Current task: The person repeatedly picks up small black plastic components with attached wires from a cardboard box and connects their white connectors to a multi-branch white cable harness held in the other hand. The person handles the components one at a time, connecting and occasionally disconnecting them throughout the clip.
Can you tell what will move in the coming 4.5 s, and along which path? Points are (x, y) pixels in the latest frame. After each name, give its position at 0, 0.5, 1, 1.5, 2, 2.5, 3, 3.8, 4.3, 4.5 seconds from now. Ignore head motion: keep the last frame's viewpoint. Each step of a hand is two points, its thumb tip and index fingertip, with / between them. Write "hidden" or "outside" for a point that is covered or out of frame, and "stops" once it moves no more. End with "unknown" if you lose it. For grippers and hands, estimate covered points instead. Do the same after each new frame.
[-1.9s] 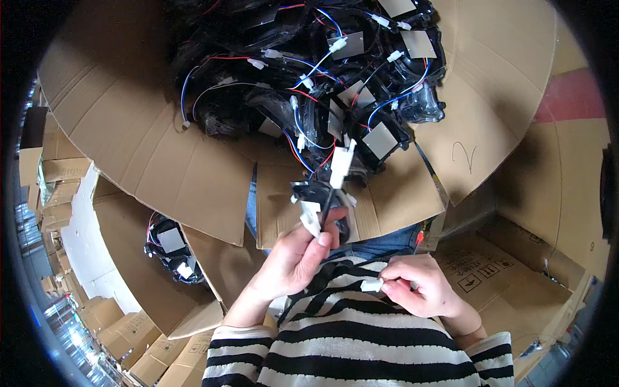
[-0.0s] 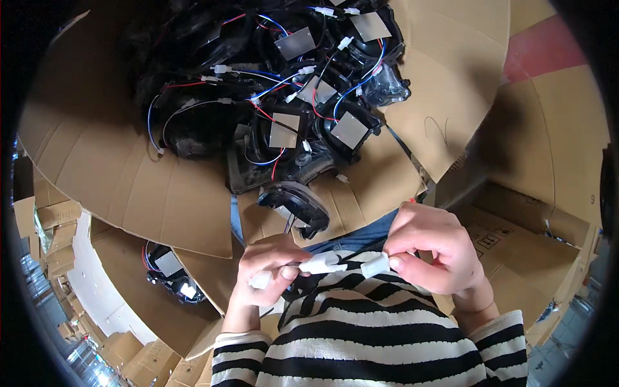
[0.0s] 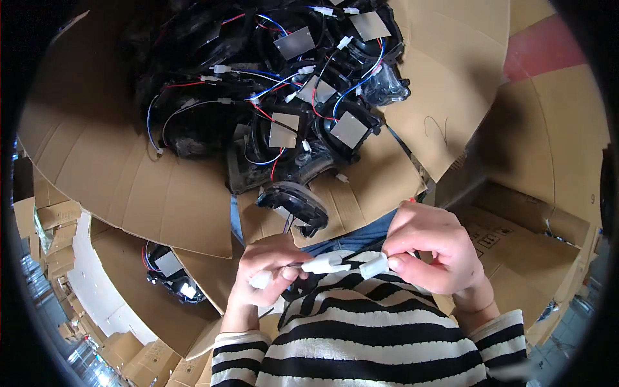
white test connector with cable: (374, 266) (365, 271) (363, 249) (392, 259) (372, 267) (376, 264) (384, 260) (383, 248) (380, 260) (391, 246)
black plastic lamp with wires: (293, 205) (303, 206) (312, 204) (137, 285) hidden hidden hidden hidden hidden hidden
black plastic lamp with wires: (348, 132) (348, 132) (348, 132) (348, 132) (348, 132) (348, 132) (344, 134) (346, 156) (336, 202) (342, 204)
left hand: (298, 271)/(306, 264) (284, 281)/(284, 283) (298, 261)/(296, 274) (76, 335)/(80, 332) (152, 225)/(126, 228) (336, 99)/(305, 81) (339, 102)/(331, 95) (359, 187)/(366, 166) (355, 260)/(374, 223) (336, 220)/(342, 213)
right hand: (390, 261)/(388, 257) (380, 272)/(386, 262) (381, 249)/(383, 242) (404, 261)/(401, 255) (387, 269)/(388, 264) (390, 267)/(391, 264) (398, 264)/(397, 260) (397, 252)/(398, 245) (396, 262)/(399, 255) (404, 247)/(405, 243)

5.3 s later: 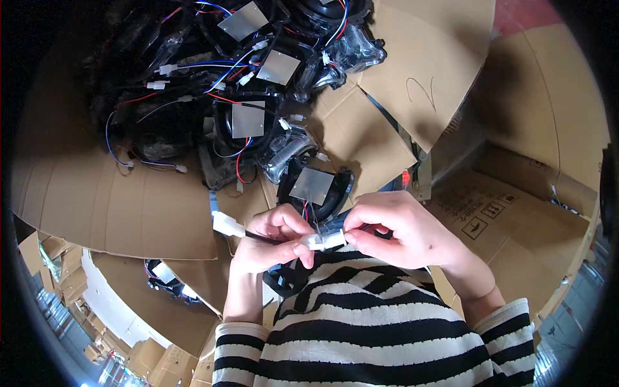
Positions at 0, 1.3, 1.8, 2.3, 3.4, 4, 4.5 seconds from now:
white test connector with cable: (334, 239) (332, 241) (367, 245) (352, 276) (377, 284) (373, 282) (361, 277)
black plastic lamp with wires: (313, 188) (315, 190) (316, 188) (314, 191) (287, 201) (161, 314) (174, 300)
left hand: (302, 250)/(306, 234) (314, 250)/(315, 235) (298, 240)/(320, 226) (313, 257)/(321, 237) (346, 281)/(356, 276) (115, 381)/(106, 374) (220, 243)/(207, 229)
right hand: (352, 239)/(353, 233) (351, 246)/(355, 241) (383, 249)/(385, 247) (371, 281)/(369, 280) (386, 287)/(390, 289) (383, 284)/(388, 283) (370, 281)/(378, 280)

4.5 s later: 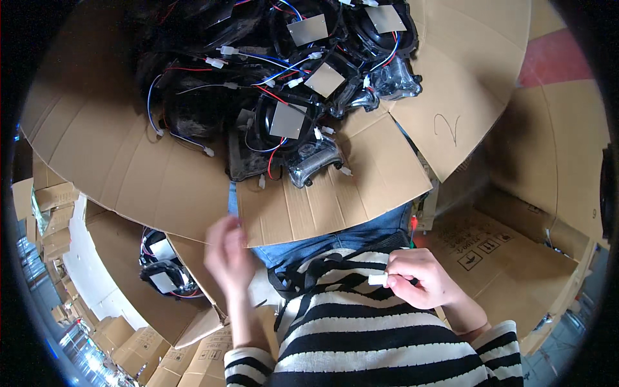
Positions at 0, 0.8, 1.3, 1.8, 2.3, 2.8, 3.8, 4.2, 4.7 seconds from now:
white test connector with cable: (378, 280) (364, 281) (351, 277) (361, 274) (357, 268) (391, 238) (390, 250) (420, 275) (390, 278)
black plastic lamp with wires: (284, 121) (282, 145) (304, 189) (335, 189) (317, 193) (324, 188) (334, 177) (320, 193) (139, 255)
left hand: (236, 232)/(225, 215) (244, 136)/(259, 133) (292, 229)/(314, 216) (314, 256)/(334, 244) (324, 269)/(335, 258) (326, 249)/(335, 229) (338, 249)/(343, 237) (330, 290)/(335, 269) (88, 295)/(85, 288)
right hand: (387, 283)/(393, 284) (376, 285)/(381, 283) (364, 283)/(372, 278) (376, 278)/(382, 275) (374, 272)/(382, 268) (406, 245)/(413, 243) (403, 259)/(407, 259) (428, 276)/(430, 278) (402, 283)/(407, 282)

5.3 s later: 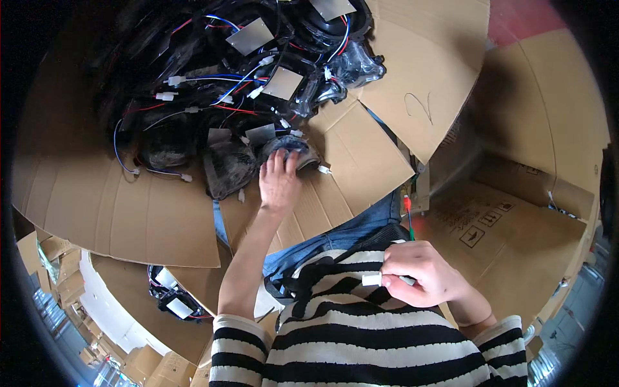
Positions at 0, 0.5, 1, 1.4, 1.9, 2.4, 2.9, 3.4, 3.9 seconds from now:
white test connector with cable: (371, 280) (358, 272) (358, 274) (353, 278) (345, 279) (343, 276) (351, 273) (346, 269) (401, 258)
black plastic lamp with wires: (289, 154) (239, 182) (261, 164) (260, 168) (262, 165) (319, 183) (289, 198) (323, 204) (305, 202)
left hand: (292, 174)/(291, 151) (221, 197)/(224, 191) (289, 169)/(287, 157) (291, 163)/(288, 158) (288, 150)/(282, 151) (283, 192)/(288, 193) (294, 245)/(306, 231) (312, 276)/(318, 267) (297, 258)/(303, 239)
right hand: (385, 284)/(389, 282) (374, 278)/(380, 272) (374, 279)/(381, 274) (367, 284)/(373, 279) (361, 284)/(367, 279) (360, 281)/(366, 275) (367, 275)/(368, 269) (367, 279)/(378, 273) (416, 259)/(418, 259)

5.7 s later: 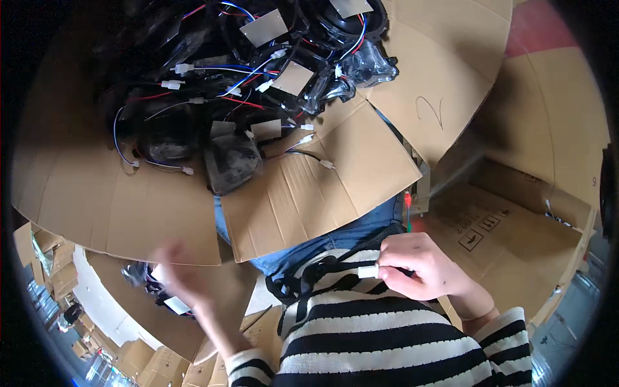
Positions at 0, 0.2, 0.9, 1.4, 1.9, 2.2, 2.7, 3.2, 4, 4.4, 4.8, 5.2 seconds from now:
white test connector with cable: (368, 272) (364, 273) (344, 261) (342, 245) (332, 218) (334, 216) (357, 209) (359, 260) (353, 252) (352, 250) (349, 240) (363, 252)
black plastic lamp with wires: (233, 163) (233, 163) (234, 162) (243, 158) (257, 167) (260, 169) (268, 177) (266, 174) (262, 177) (262, 177) (258, 179) (201, 287)
left hand: (185, 252)/(174, 241) (291, 170)/(290, 149) (300, 174)/(298, 161) (305, 175)/(307, 176) (302, 215)/(303, 206) (303, 215)/(302, 209) (315, 228)/(314, 207) (339, 249)/(336, 214) (324, 261)/(322, 251) (327, 255)/(324, 245) (330, 254)/(328, 243) (81, 355)/(79, 344)
right hand: (381, 277)/(386, 273) (378, 279)/(383, 276) (358, 268)/(362, 263) (355, 251)/(356, 249) (342, 220)/(342, 223) (345, 219)/(347, 225) (367, 215)/(366, 214) (372, 266)/(372, 259) (366, 251)/(370, 249) (362, 251)/(367, 246) (362, 243)/(365, 236) (377, 254)/(380, 253)

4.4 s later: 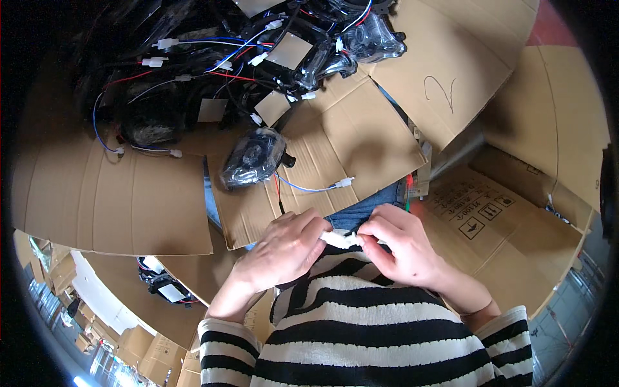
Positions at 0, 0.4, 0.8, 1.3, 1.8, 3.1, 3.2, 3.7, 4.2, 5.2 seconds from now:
white test connector with cable: (352, 240) (349, 230) (364, 243) (354, 258) (363, 251) (353, 265) (354, 263) (338, 231) (341, 230) (373, 294)
black plastic lamp with wires: (253, 159) (250, 160) (193, 279) (138, 274) stops
black plastic lamp with wires: (212, 110) (212, 110) (212, 110) (212, 110) (209, 109) (284, 172) (284, 172) (286, 171) (285, 171) (291, 167)
left hand: (324, 244)/(322, 233) (328, 243)/(326, 231) (81, 358)/(78, 348) (107, 277)/(99, 272) (223, 102)/(216, 93) (303, 245)/(312, 218) (304, 241)/(312, 217) (306, 237)/(321, 208) (299, 234)/(307, 206) (292, 242)/(291, 222)
right hand: (363, 241)/(368, 236) (363, 233)/(367, 226) (379, 246)/(383, 244) (370, 259)/(371, 254) (377, 255)/(379, 251) (369, 262)/(371, 257) (370, 264)/(371, 256) (356, 235)/(364, 230) (359, 233)/(365, 233) (390, 295)/(394, 288)

